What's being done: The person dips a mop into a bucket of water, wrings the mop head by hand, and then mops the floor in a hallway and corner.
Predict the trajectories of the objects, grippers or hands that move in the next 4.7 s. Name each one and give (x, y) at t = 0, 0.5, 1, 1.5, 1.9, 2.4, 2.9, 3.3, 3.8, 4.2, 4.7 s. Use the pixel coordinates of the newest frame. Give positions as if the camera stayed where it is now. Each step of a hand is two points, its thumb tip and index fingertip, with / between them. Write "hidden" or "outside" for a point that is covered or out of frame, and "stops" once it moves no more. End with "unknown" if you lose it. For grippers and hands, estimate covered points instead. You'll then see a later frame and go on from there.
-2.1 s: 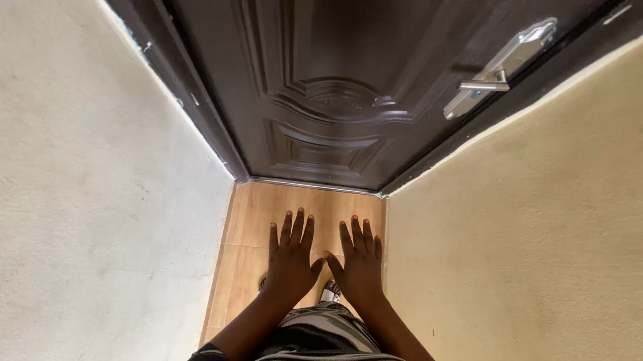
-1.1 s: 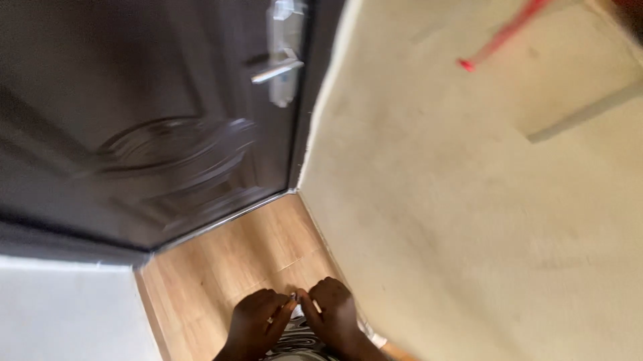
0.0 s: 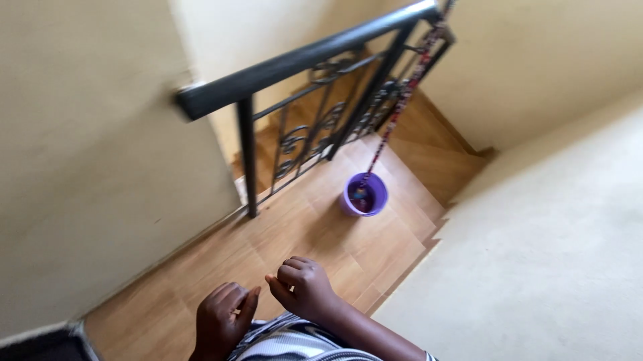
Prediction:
string mop with purple floral handle: (400, 105) (400, 105) (400, 105) (400, 105) (400, 105) (400, 105) (350, 139) (365, 205) (360, 213) (354, 220) (356, 214)
left hand: (257, 291)/(245, 303) (396, 233)/(384, 238) (450, 205)/(436, 205) (469, 117)/(460, 118) (481, 104)/(476, 104) (425, 99)/(433, 90) (381, 124)/(381, 114) (373, 221)/(360, 219) (357, 246)/(343, 246) (349, 256)/(336, 256) (356, 227)/(344, 229)
right hand: (268, 279)/(290, 288) (390, 243)/(397, 243) (432, 215)/(433, 210) (454, 130)/(453, 118) (472, 113)/(468, 93) (481, 100)/(477, 85) (473, 129)/(468, 123) (451, 139)/(446, 133) (428, 178)/(421, 170) (427, 179)/(421, 172) (435, 176)/(430, 169)

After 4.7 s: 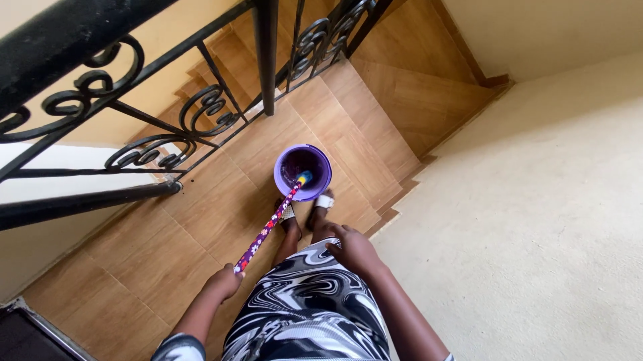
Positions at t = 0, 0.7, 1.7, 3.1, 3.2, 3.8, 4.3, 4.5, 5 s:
string mop with purple floral handle: (266, 231) (298, 202) (272, 231) (281, 251) (285, 254) (280, 261) (282, 266) (280, 268) (279, 274)
left hand: (244, 273)/(233, 272) (299, 226)/(290, 228) (220, 297)/(216, 282) (295, 197)/(335, 203) (303, 207)/(335, 206) (309, 208)/(341, 202) (301, 210)/(334, 208) (294, 212)/(324, 208) (280, 222)/(303, 216)
right hand: (328, 247)/(329, 227) (358, 233)/(358, 219) (302, 187)/(290, 194) (252, 295)/(250, 299) (256, 306)/(255, 321) (309, 242)/(305, 234) (338, 228)/(333, 227) (338, 208)/(297, 200) (339, 189)/(290, 178)

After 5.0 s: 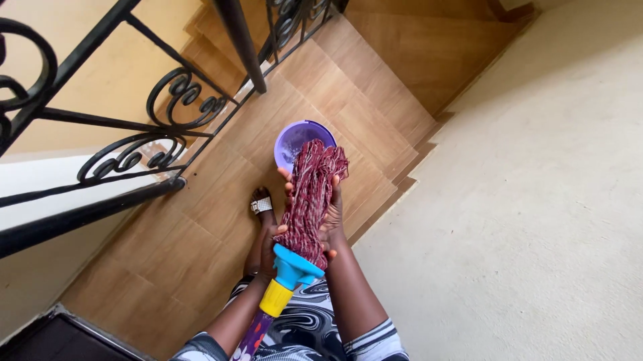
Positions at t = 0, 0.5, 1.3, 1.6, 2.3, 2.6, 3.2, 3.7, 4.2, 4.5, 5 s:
string mop with purple floral handle: (289, 275) (295, 268) (310, 255) (311, 252) (314, 282) (314, 289) (324, 275) (330, 298) (335, 294) (330, 296) (322, 303)
left hand: (277, 224)/(306, 211) (303, 223)/(289, 204) (330, 222)/(330, 213) (316, 209)/(331, 214) (299, 172)/(335, 179) (308, 182)/(330, 183) (298, 212)/(335, 231) (348, 218)/(352, 206) (345, 212)/(333, 198) (338, 204)/(340, 202) (333, 213)/(362, 206)
right hand: (342, 177)/(282, 171) (311, 179)/(299, 180) (295, 184)/(322, 166) (295, 183)/(333, 148) (310, 207)/(319, 172) (340, 194)/(336, 183) (355, 168)/(319, 128) (311, 186)/(309, 168) (313, 182)/(304, 169) (311, 180)/(312, 160) (343, 182)/(310, 145)

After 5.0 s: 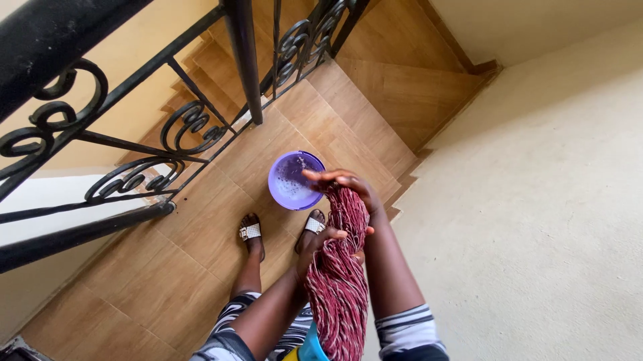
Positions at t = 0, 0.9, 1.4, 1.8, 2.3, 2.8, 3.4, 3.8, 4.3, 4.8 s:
string mop with purple floral handle: (332, 311) (322, 333) (332, 314) (333, 312) (333, 307) (342, 284) (278, 288) outside outside outside
left hand: (342, 231)/(366, 226) (357, 242)/(356, 228) (350, 235)/(338, 218) (343, 237)/(327, 219) (349, 227)/(328, 206) (322, 206)/(323, 199) (256, 277)/(271, 281) (175, 342)/(198, 343) (159, 353)/(150, 356) (167, 304)/(165, 304)
right hand: (352, 204)/(324, 172) (320, 211)/(320, 203) (320, 207)/(314, 199) (321, 200)/(319, 197) (327, 192)/(334, 190) (342, 248)/(345, 230) (263, 253)/(255, 245) (166, 274)/(173, 273) (147, 258)/(152, 232) outside

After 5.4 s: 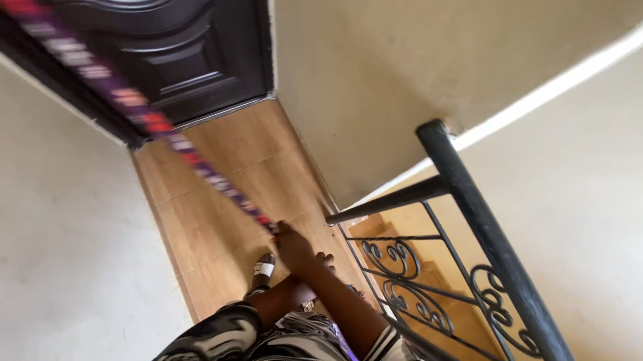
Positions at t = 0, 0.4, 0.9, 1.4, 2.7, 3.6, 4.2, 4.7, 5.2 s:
string mop with purple floral handle: (251, 211) (321, 193) (294, 205) (263, 188) (126, 13) (131, 75) (98, 63) (142, 47) (131, 60)
left hand: (330, 281)/(328, 274) (303, 267)/(298, 261) (262, 225)/(250, 194) (245, 210)/(243, 205) (204, 100)/(189, 84) (166, 96)/(163, 92) (146, 82)/(140, 90) (183, 68)/(175, 67) (174, 82)/(168, 87)
right hand: (275, 239)/(279, 227) (312, 209)/(321, 206) (286, 189)/(276, 204) (270, 162)/(270, 164) outside (143, 63)/(141, 57) outside (142, 15)/(140, 21) (147, 6)/(147, 12)

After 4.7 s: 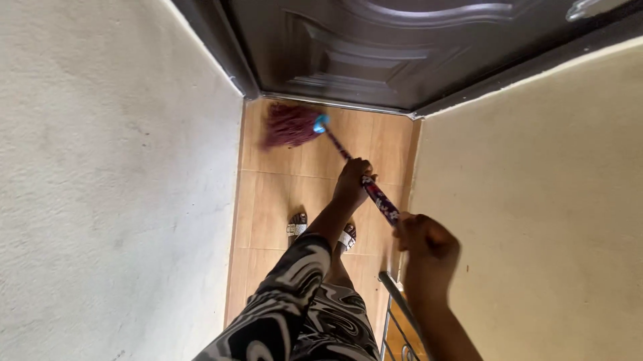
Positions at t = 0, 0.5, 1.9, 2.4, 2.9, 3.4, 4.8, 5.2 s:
string mop with purple floral handle: (357, 172) (336, 190) (359, 221) (400, 215) (325, 211) (412, 200) (428, 198) (487, 216)
left hand: (375, 177)/(368, 174) (355, 195)/(346, 195) (376, 223)/(369, 226) (413, 238)/(407, 226) (347, 231)/(342, 216) (427, 227)/(429, 214) (426, 205)/(431, 201) (469, 223)/(468, 216)
right hand: (410, 221)/(405, 245) (427, 221)/(427, 251) (474, 273)/(471, 293) (516, 270)/(509, 297) (384, 278)/(382, 267) (457, 281)/(463, 258) (512, 236)/(507, 228) (585, 250)/(582, 239)

